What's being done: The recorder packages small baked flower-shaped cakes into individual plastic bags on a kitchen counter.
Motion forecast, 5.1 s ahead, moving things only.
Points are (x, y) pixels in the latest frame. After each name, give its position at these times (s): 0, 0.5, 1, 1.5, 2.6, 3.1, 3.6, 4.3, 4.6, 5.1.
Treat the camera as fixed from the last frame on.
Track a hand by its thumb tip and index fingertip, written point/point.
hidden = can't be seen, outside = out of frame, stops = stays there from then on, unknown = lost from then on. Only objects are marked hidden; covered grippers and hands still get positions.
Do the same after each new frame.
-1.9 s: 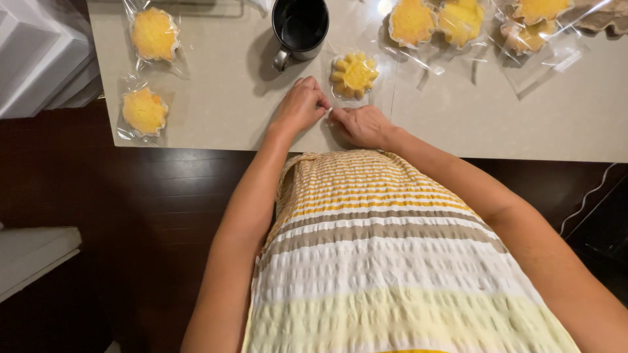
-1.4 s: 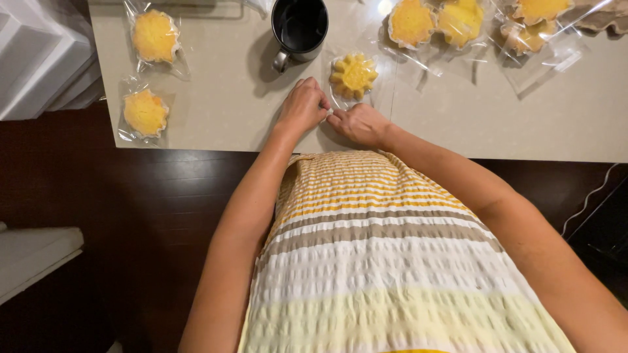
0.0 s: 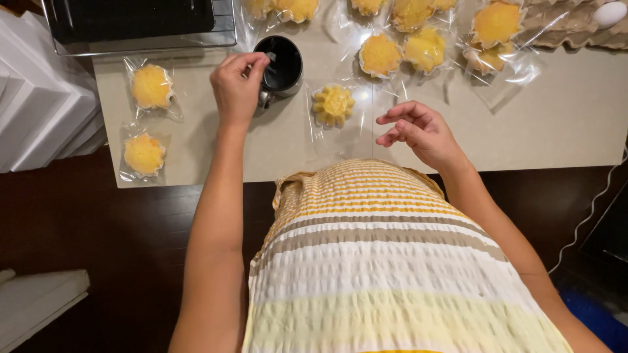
yellow flower-shaped cake in clear bag: (333, 105) (333, 105) (324, 99) (332, 106) (329, 111) (330, 115) (331, 116) (332, 116) (332, 114) (340, 117)
left hand: (266, 60)/(262, 57) (234, 82)/(225, 82) (300, 141)/(314, 128) (305, 144)/(308, 140) (301, 114)/(297, 103) (303, 148)/(309, 143) (307, 149)/(307, 143) (308, 130)/(304, 134) (310, 125)/(303, 124) (319, 117)/(315, 128)
right hand: (403, 122)/(393, 114) (400, 129)/(394, 123) (351, 142)/(338, 131) (369, 138)/(362, 133) (369, 107)/(370, 97) (363, 150)/(357, 144) (365, 145)/(362, 142) (360, 125)/(363, 126) (356, 122)/(363, 121) (363, 108)/(362, 112)

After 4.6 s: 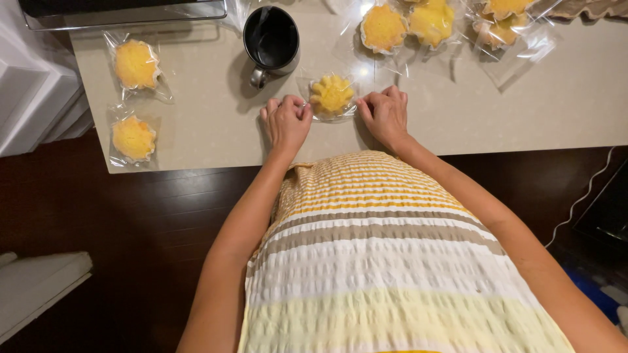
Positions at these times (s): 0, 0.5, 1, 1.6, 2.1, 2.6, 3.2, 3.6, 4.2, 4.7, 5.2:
yellow flower-shaped cake in clear bag: (332, 94) (340, 97) (346, 112) (345, 112) (348, 112) (352, 98) (320, 118) (224, 103) (198, 45) stops
yellow flower-shaped cake in clear bag: (383, 28) (383, 28) (383, 28) (383, 28) (383, 28) (383, 28) (383, 28) (383, 28) (394, 30) (390, 92) (386, 50)
left hand: (308, 105)/(301, 105) (318, 97)/(315, 108) (325, 116)/(321, 126) (321, 113)/(314, 108) (321, 126)/(325, 110) (325, 96)/(331, 90) (274, 101)/(290, 105) (189, 121)/(202, 114) (315, 88)/(315, 79) (398, 66)/(396, 62) (354, 50)/(360, 44)
right hand: (358, 103)/(364, 102) (365, 87)/(364, 92) (368, 100)/(369, 104) (371, 102)/(372, 106) (371, 102)/(373, 106) (387, 81)/(387, 76) (355, 80)/(352, 94) (325, 104)/(324, 112) (400, 54)/(390, 58) (412, 100)/(407, 102) (414, 66)/(413, 61)

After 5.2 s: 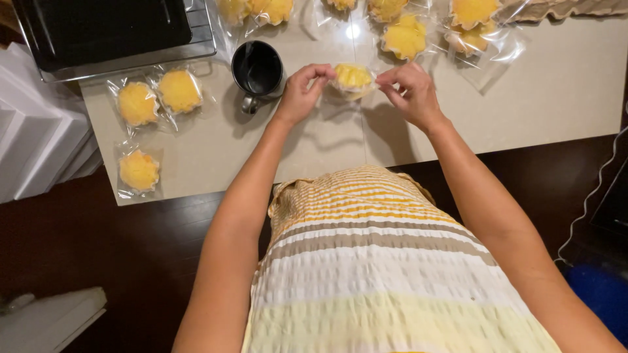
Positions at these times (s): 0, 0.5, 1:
yellow flower-shaped cake in clear bag: (352, 79) (336, 93) (338, 94)
left hand: (326, 80)/(330, 73) (317, 126)/(316, 125) (314, 126)/(317, 124)
right hand: (384, 89)/(382, 85) (367, 126)/(359, 121) (323, 143)/(319, 139)

